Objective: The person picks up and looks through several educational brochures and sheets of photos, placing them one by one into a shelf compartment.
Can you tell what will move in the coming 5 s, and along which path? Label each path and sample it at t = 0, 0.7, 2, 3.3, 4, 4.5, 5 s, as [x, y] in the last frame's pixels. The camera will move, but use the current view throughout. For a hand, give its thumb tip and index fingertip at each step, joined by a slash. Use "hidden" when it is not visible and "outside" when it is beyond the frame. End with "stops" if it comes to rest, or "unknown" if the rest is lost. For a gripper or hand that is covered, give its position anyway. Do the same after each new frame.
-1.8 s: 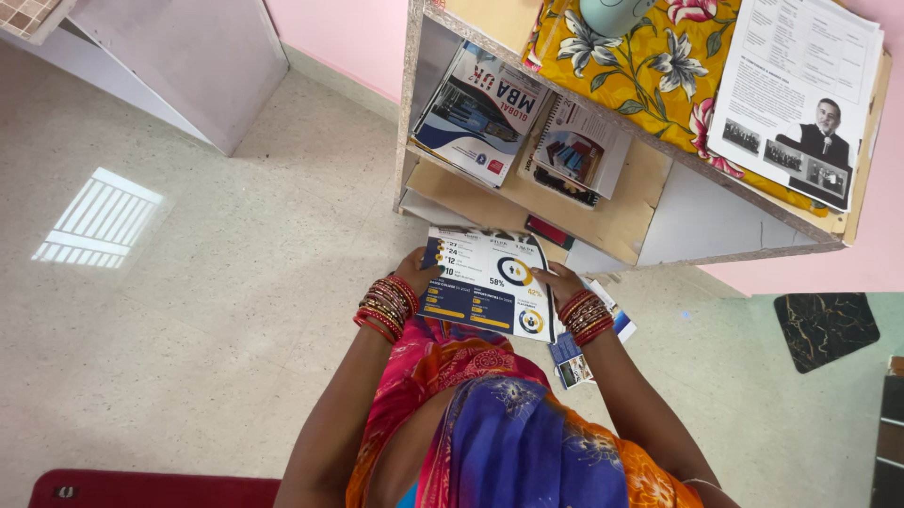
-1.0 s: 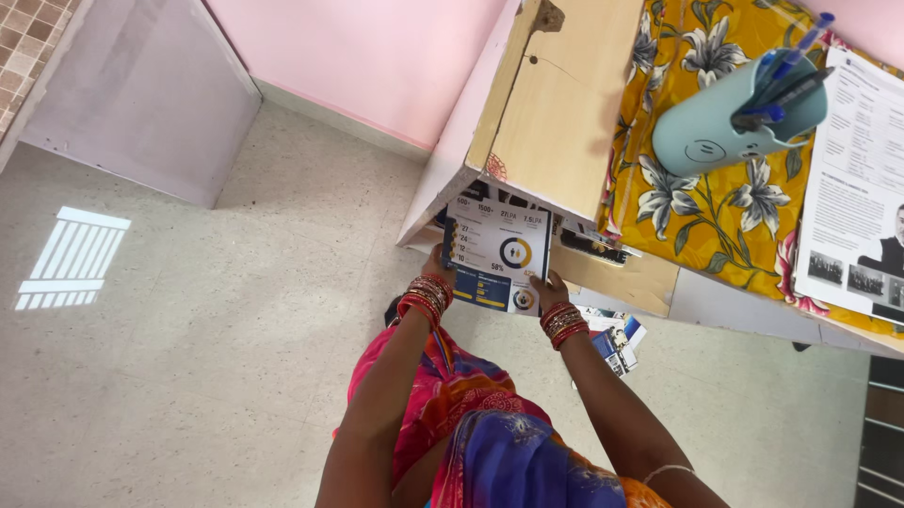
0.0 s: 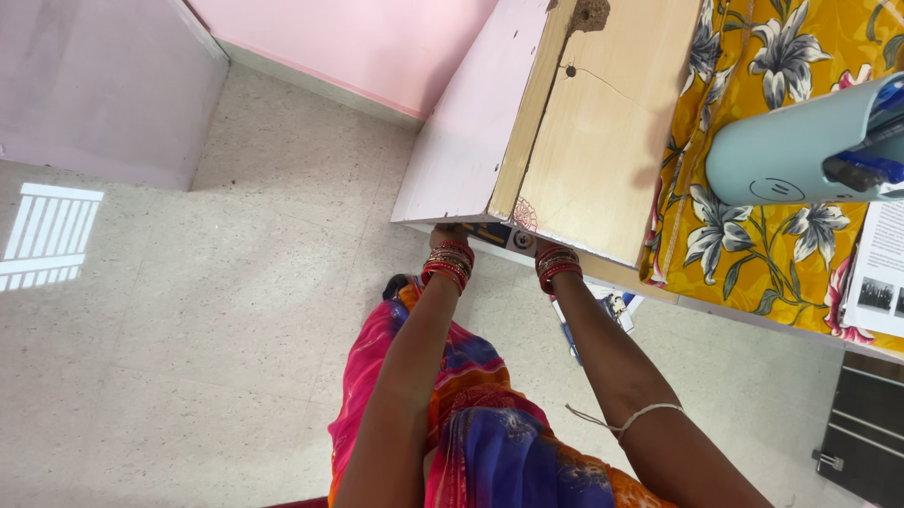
white and navy infographic brochure: [497, 234] hidden [473, 187] stops
white sheet with a suited man's portrait: [881, 261] [881, 261] outside outside [890, 482] [621, 389] [698, 307]
left hand: [456, 223]/[456, 231] [459, 227]/[454, 231] [522, 299]/[520, 296] [752, 365]/[733, 349] [635, 360]/[624, 354] [503, 352]/[494, 337] [579, 243]/[576, 240]
right hand: [546, 270]/[547, 259] [527, 215]/[544, 195] [846, 295]/[872, 280] [873, 384]/[878, 373] [811, 416]/[810, 400] [626, 343]/[630, 340] [700, 248]/[706, 253]

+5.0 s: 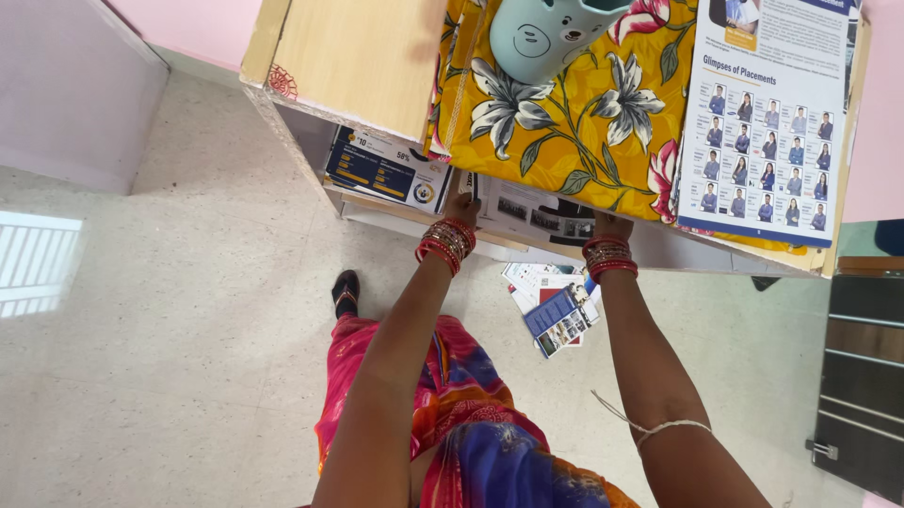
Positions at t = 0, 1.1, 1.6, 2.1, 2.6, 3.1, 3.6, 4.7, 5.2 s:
white sheet with a suited man's portrait: [534, 212] [342, 149] [319, 137] [308, 126] [308, 126] [308, 126] [308, 126] hidden hidden
white brochure with red and blue logos: hidden [496, 337] [471, 321] [468, 282] [449, 242] [424, 214] [405, 190] [407, 198] hidden
left hand: [481, 199]/[481, 199] [493, 328]/[496, 322] [476, 323]/[481, 319] [475, 316]/[479, 312] [416, 256]/[426, 253] [361, 248]/[368, 242] [356, 201]/[354, 195] [366, 194]/[360, 202] [391, 213]/[388, 213]
right hand: [595, 193]/[606, 200] [461, 167]/[466, 170] [455, 171]/[461, 176] [477, 166]/[480, 164] [497, 266]/[484, 258] [522, 198]/[498, 202] [471, 176]/[469, 181] [452, 215]/[461, 215] [449, 212]/[457, 214]

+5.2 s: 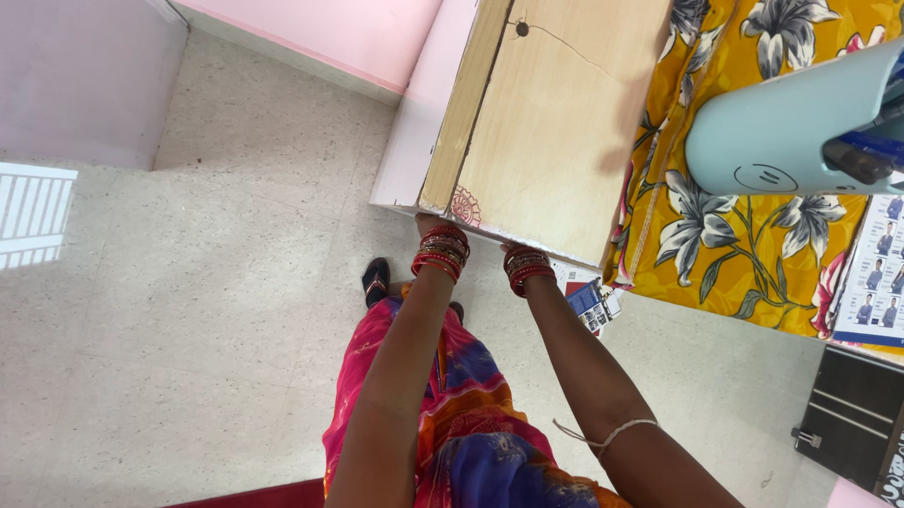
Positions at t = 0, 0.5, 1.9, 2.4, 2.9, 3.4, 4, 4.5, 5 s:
Glimpses of Placements sheet: [876, 275] [876, 275] outside outside outside outside [806, 484] [637, 354] [509, 247]
PGDM flyer: hidden hidden hidden hidden [773, 260] [789, 311] [692, 382] [431, 323] [399, 322]
left hand: [448, 229]/[444, 228] [432, 208]/[437, 210] [663, 365]/[670, 353] [746, 351]/[743, 342] [729, 358]/[722, 361] [739, 383]/[736, 370] [597, 396]/[600, 382] [388, 376]/[383, 372] [355, 391]/[352, 388]
right hand: [509, 231]/[514, 231] [511, 258]/[517, 248] outside [862, 460]/[859, 450] [863, 402]/[856, 393] [880, 438]/[877, 435] [793, 450]/[789, 443] [660, 295]/[656, 296] [545, 200]/[546, 196]

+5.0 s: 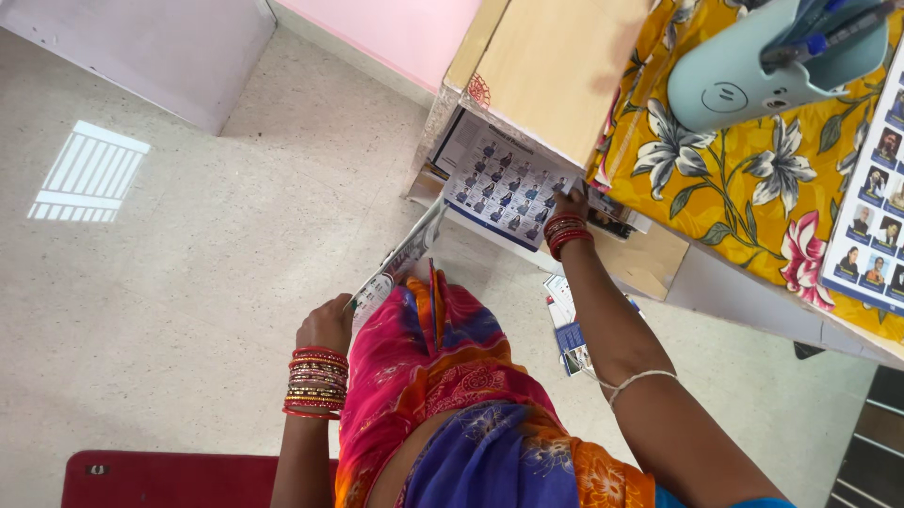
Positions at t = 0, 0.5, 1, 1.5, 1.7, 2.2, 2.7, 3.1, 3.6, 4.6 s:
Glimpses of Placements sheet: [508, 183] [483, 162] [481, 161] [493, 155] [493, 155] [493, 155] [493, 155] hidden hidden hidden
PGDM flyer: [403, 254] [401, 249] [406, 244] [437, 245] [462, 254] [504, 267] [529, 235] [507, 183] [498, 183] [493, 175]
blue and white admissions brochure: hidden hidden hidden hidden hidden hidden [466, 279] [384, 290] [392, 255] [511, 267]
left hand: [353, 306]/[350, 304] [354, 296]/[354, 298] [359, 289]/[357, 288] [404, 277]/[403, 266] [444, 274]/[445, 273] [480, 280]/[479, 273] [440, 293]/[444, 300] [378, 301]/[381, 305] [382, 283]/[382, 283] [473, 303]/[475, 301]
right hand: [554, 184]/[556, 181] [545, 174]/[548, 174] [532, 181]/[537, 182] [532, 216]/[524, 218] [510, 259]/[492, 264] [532, 269]/[516, 270] [566, 247]/[562, 240] [564, 152]/[577, 147] [552, 141]/[581, 124] [520, 266]/[494, 270]

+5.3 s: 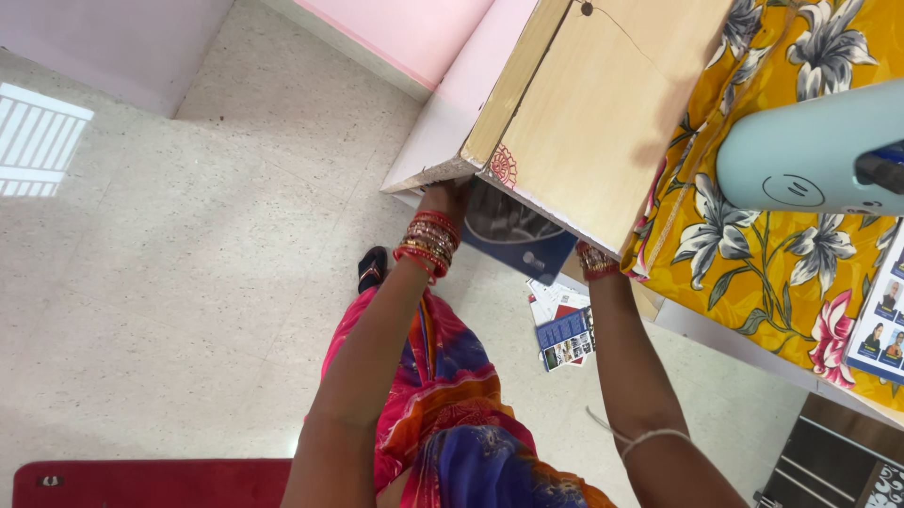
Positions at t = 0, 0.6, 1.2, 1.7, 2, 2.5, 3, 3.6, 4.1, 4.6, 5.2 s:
blue and white admissions brochure: [516, 229] [488, 219] [499, 214] [509, 210] [516, 207] stops
Corporate Connect photo sheets: [881, 317] [881, 317] [881, 317] [881, 317] [881, 317] outside outside [856, 387] [801, 388] [891, 480] [757, 475]
left hand: [469, 186]/[464, 176] [445, 204]/[443, 208] [463, 228]/[465, 200] [455, 212]/[460, 198] [465, 278]/[477, 250] [582, 379]/[595, 359] [793, 409]/[795, 384] [722, 376]/[714, 367] [694, 367]/[693, 355] [713, 461]/[711, 442] [642, 435]/[645, 417]
right hand: [591, 194]/[593, 183] [536, 199]/[546, 188] [502, 266]/[509, 250] [517, 270]/[518, 261] [635, 404]/[624, 383] [838, 337]/[891, 314] outside [901, 467]/outside [805, 438]/[806, 438] [788, 479]/[789, 469] [739, 465]/[755, 457]

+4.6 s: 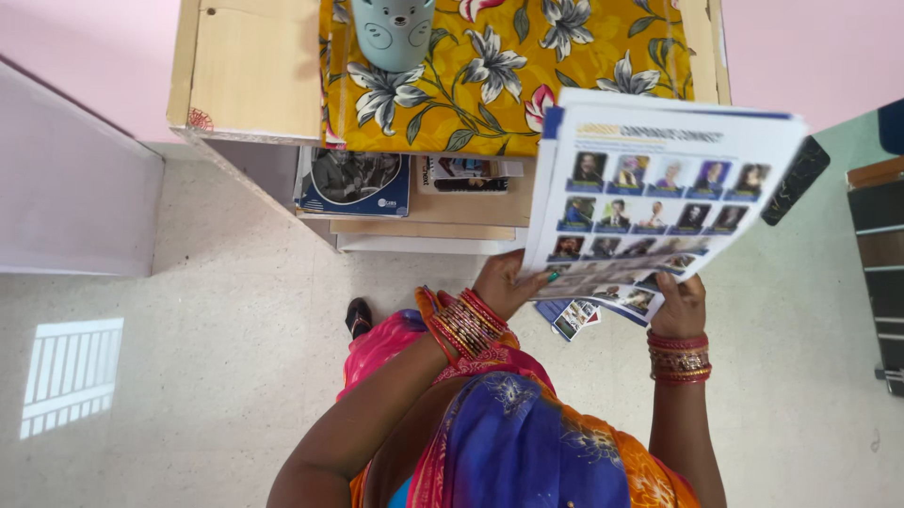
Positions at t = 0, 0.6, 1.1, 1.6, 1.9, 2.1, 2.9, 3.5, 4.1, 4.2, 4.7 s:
Corporate Connect photo sheets: [657, 205] [604, 273] [420, 248] [374, 209] [366, 205] [364, 209] hidden hidden hidden hidden [374, 160]
left hand: [550, 277]/[549, 266] [516, 298]/[521, 285] [406, 283]/[402, 273] [340, 256]/[335, 246] [327, 219]/[312, 211] [330, 218]/[309, 213] [351, 220]/[352, 216] [349, 233]/[350, 227] [327, 217]/[322, 212] [329, 214]/[324, 209] [468, 369]/[471, 362]
right hand: [658, 272]/[654, 263] [628, 287]/[635, 272] [469, 249]/[468, 243] [418, 233]/[419, 231] [413, 209]/[415, 205] [413, 214]/[419, 210] [421, 202]/[409, 200] [403, 227]/[406, 221] [406, 248]/[416, 249] [415, 250]/[419, 246] [580, 506]/[576, 503]

